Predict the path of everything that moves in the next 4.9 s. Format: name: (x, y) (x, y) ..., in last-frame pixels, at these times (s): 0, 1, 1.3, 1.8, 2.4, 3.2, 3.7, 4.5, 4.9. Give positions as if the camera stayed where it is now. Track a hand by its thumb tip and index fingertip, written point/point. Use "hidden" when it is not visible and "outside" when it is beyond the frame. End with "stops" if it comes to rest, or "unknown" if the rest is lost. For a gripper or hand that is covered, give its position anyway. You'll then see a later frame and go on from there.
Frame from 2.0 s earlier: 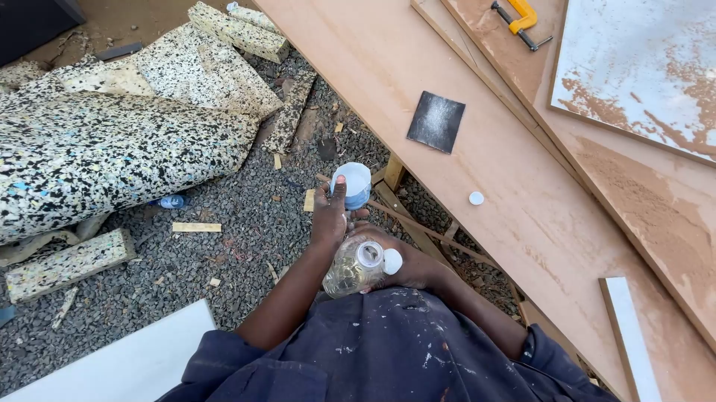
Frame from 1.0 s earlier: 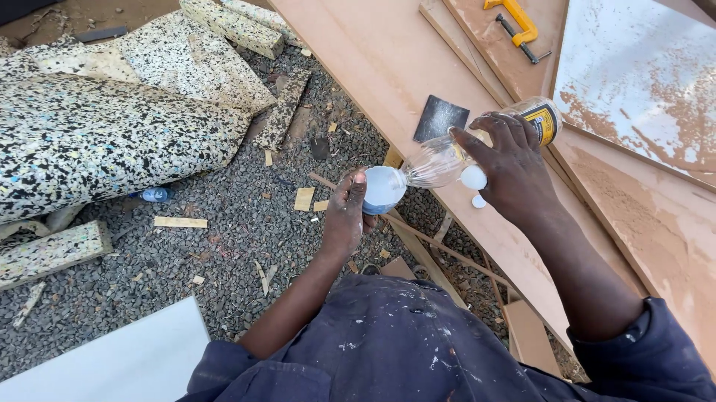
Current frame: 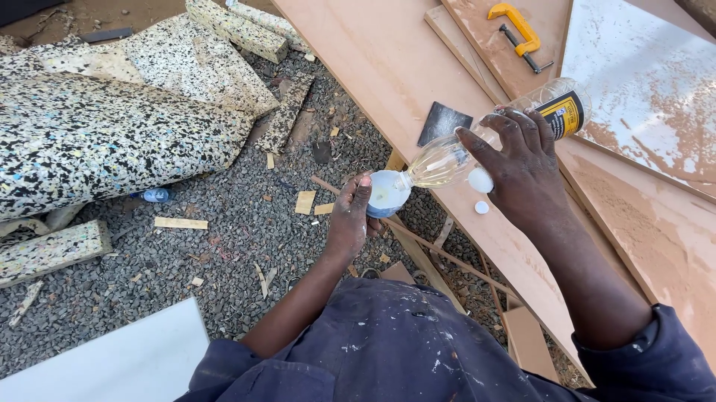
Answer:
blue cut-down plastic cup with white interior: (387, 193) (365, 171) (359, 157) (414, 214) (421, 218) (406, 219) (402, 225) (387, 227) (380, 235)
clear plastic bottle with yellow and black label: (497, 136) (424, 175) (405, 206) (377, 271) (382, 272) (378, 272) (378, 276) (378, 276) (380, 285)
small white bottle cap: (481, 207) (481, 207) (481, 207) (481, 207) (471, 214) (447, 232) (453, 247) (442, 256) (435, 264)
white paint-soaked foam dauber: (481, 180) (448, 204) (435, 223) (442, 267) (477, 213) (487, 248) (504, 265) (479, 279) (467, 274)
left hand: (364, 181)/(370, 177) (337, 158)/(350, 171) (335, 143)/(342, 156) (395, 197)/(391, 212) (416, 198)/(405, 214) (402, 201)/(391, 218) (398, 207)/(383, 220) (376, 215)/(362, 225) (367, 224)/(356, 234)
right hand: (492, 167)/(461, 134) (434, 208)/(451, 162) (403, 231)/(415, 186) (413, 281)/(400, 246) (480, 218)/(474, 202) (446, 250)/(451, 235) (450, 265)/(464, 252) (449, 273)/(439, 253) (454, 276)/(426, 257)

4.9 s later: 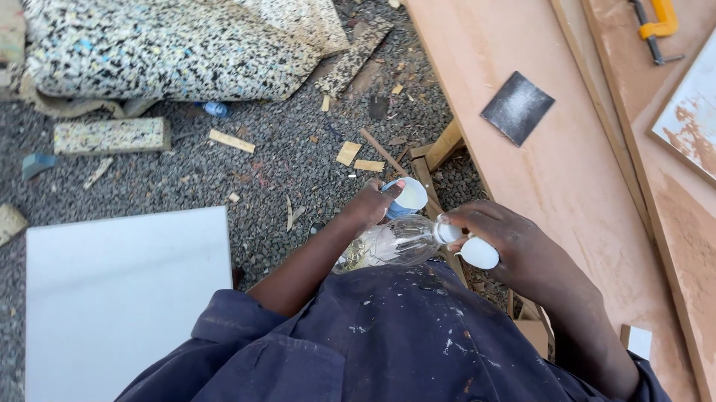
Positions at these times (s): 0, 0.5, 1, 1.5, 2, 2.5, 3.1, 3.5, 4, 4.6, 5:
blue cut-down plastic cup with white interior: (407, 197) (399, 203) (410, 212) (423, 213) (426, 215) (431, 212) (430, 211) (416, 165) (467, 168) (472, 177) (467, 189)
clear plastic bottle with yellow and black label: (392, 245) (396, 250) (406, 259) (416, 258) (420, 257) (421, 254) (428, 259) (469, 227) (611, 112) (620, 106) (620, 106)
small white bottle cap: (449, 231) (446, 236) (462, 254) (480, 260) (489, 251) (500, 252) (495, 245) (559, 216) (626, 149) (706, 68) (706, 68)
white paint-soaked foam dauber: (480, 252) (481, 243) (486, 253) (505, 264) (508, 256) (520, 254) (515, 252) (584, 231) (696, 84) (572, 165) (515, 189)
left hand: (397, 181)/(383, 189) (388, 194)/(376, 202) (402, 204)/(379, 202) (416, 206)/(397, 208) (421, 204)/(398, 206) (431, 200)/(405, 200) (428, 197)/(405, 201) (401, 162)/(391, 164) (459, 161)/(442, 154) (458, 162)/(448, 161) (440, 171)/(438, 170)
right hand: (465, 250)/(443, 222) (466, 244)/(440, 219) (457, 267)/(486, 258) (492, 274)/(483, 252) (493, 261)/(493, 245) (503, 263)/(505, 245) (492, 256)/(491, 234) (541, 227)/(551, 200) (655, 85)/(682, 78) (540, 165)/(541, 141) (493, 184)/(483, 169)

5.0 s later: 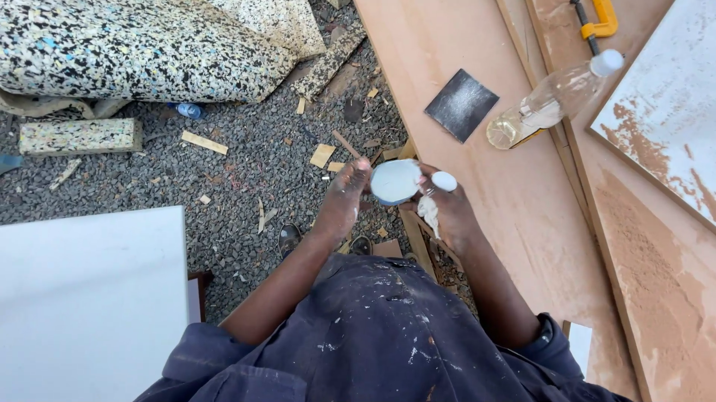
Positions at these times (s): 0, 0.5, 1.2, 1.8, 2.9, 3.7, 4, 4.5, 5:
blue cut-down plastic cup with white interior: (395, 182) (398, 184) (399, 187) (403, 178) (283, 109) (122, 44) (114, 20) (123, 11) (136, 4)
white paint-soaked foam dauber: (443, 182) (448, 178) (448, 180) (451, 175) (325, 95) outside outside outside outside
left hand: (361, 163)/(369, 163) (331, 164)/(342, 167) (349, 177)/(354, 170) (330, 173)/(339, 173) (204, 106)/(216, 98) (42, 53)/(56, 53) (69, 36)/(79, 35) (84, 25)/(97, 35) (94, 21)/(113, 27)
right hand: (419, 177)/(415, 163) (421, 172)/(413, 163) (421, 174)/(415, 164) (426, 169)/(419, 160) (299, 89)/(307, 88) (116, 11)/(127, 18) outside outside outside

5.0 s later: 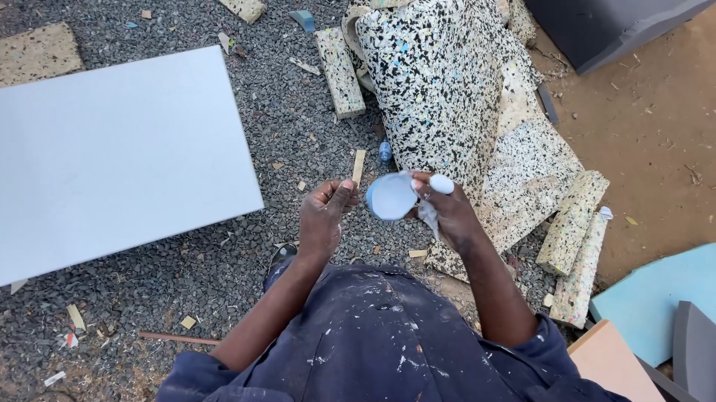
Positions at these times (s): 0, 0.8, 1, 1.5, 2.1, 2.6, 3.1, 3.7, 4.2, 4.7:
blue cut-down plastic cup with white interior: (392, 197) (385, 206) (382, 207) (382, 210) (387, 197) (380, 210) (381, 218) (379, 211) (382, 217) (388, 218)
white paint-soaked foam dauber: (441, 184) (433, 193) (427, 194) (429, 192) (437, 187) (427, 192) (425, 196) (421, 190) stops
left hand: (349, 181)/(356, 190) (346, 199)/(349, 190) (341, 198)/(344, 190) (339, 197)/(341, 188) (344, 199)/(347, 190) (346, 201)/(351, 195) (347, 203)/(352, 198) (345, 200)/(350, 197) (346, 200)/(352, 200) (353, 203)/(354, 200)
right hand: (416, 184)/(413, 176) (408, 195)/(402, 184) (401, 197)/(398, 188) (402, 197)/(399, 186) (408, 183)/(403, 173) (399, 196)/(394, 186) (398, 198)/(393, 191) (392, 194)/(390, 184) (394, 198)/(391, 188) (400, 197)/(395, 192)

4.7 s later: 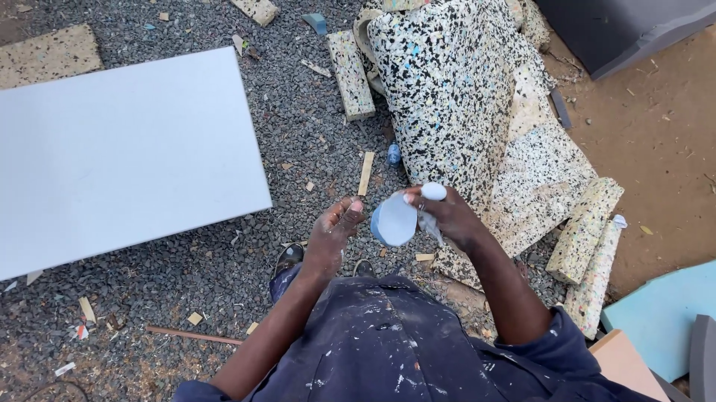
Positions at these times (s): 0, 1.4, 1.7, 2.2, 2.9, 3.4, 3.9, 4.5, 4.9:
blue cut-down plastic cup with white interior: (394, 220) (378, 206) (380, 211) (379, 216) (380, 211) (384, 218) (380, 226) stops
white paint-soaked foam dauber: (433, 192) (422, 183) (423, 189) (442, 194) (434, 207) (407, 218) (389, 228) (393, 221) (390, 228)
left hand: (359, 204)/(361, 201) (351, 199)/(359, 199) (367, 211)/(361, 203) (366, 213)/(359, 198) (364, 201)/(365, 191) (372, 206)/(374, 195) (370, 209)/(372, 200) (367, 205)/(367, 197) (377, 206)/(374, 198)
right hand: (407, 199)/(402, 194) (393, 187)/(390, 178) (395, 190)/(391, 185) (422, 206)/(425, 188) (454, 204)/(431, 205) (417, 229)/(413, 212) (400, 218)/(388, 220) (403, 214)/(392, 210) (392, 234)/(381, 228)

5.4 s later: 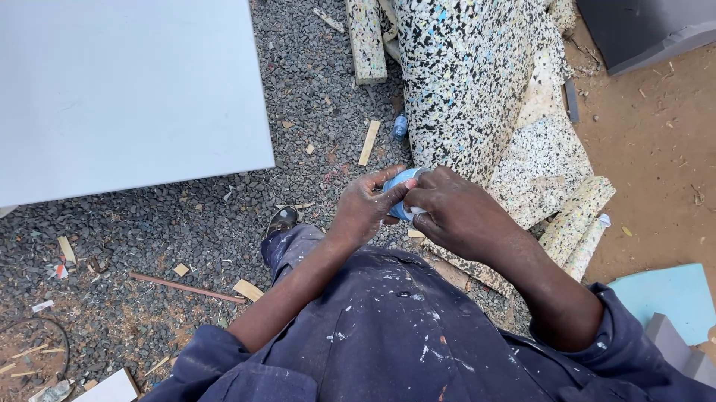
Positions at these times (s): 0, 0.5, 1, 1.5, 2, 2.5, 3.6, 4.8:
blue cut-down plastic cup with white interior: (403, 193) (407, 181) (416, 183) (432, 200) (419, 201) (417, 193) (363, 150) (240, 108)
white paint-soaked foam dauber: (415, 211) (427, 203) (436, 202) (446, 205) (422, 210) (430, 203) (375, 154) (287, 152)
left hand: (412, 180)/(399, 167) (405, 172)/(390, 156) (414, 172)/(400, 156) (431, 183)/(422, 168) (423, 185)/(416, 172) (416, 179)/(407, 168) (359, 131)/(353, 127) (223, 104)/(224, 100)
right hand: (412, 215)/(404, 208) (439, 198)/(428, 199) (449, 198)/(438, 199) (460, 214)/(443, 195) (440, 205)/(426, 208) (440, 207)/(429, 202) (369, 152)/(367, 159) (286, 157)/(290, 149)

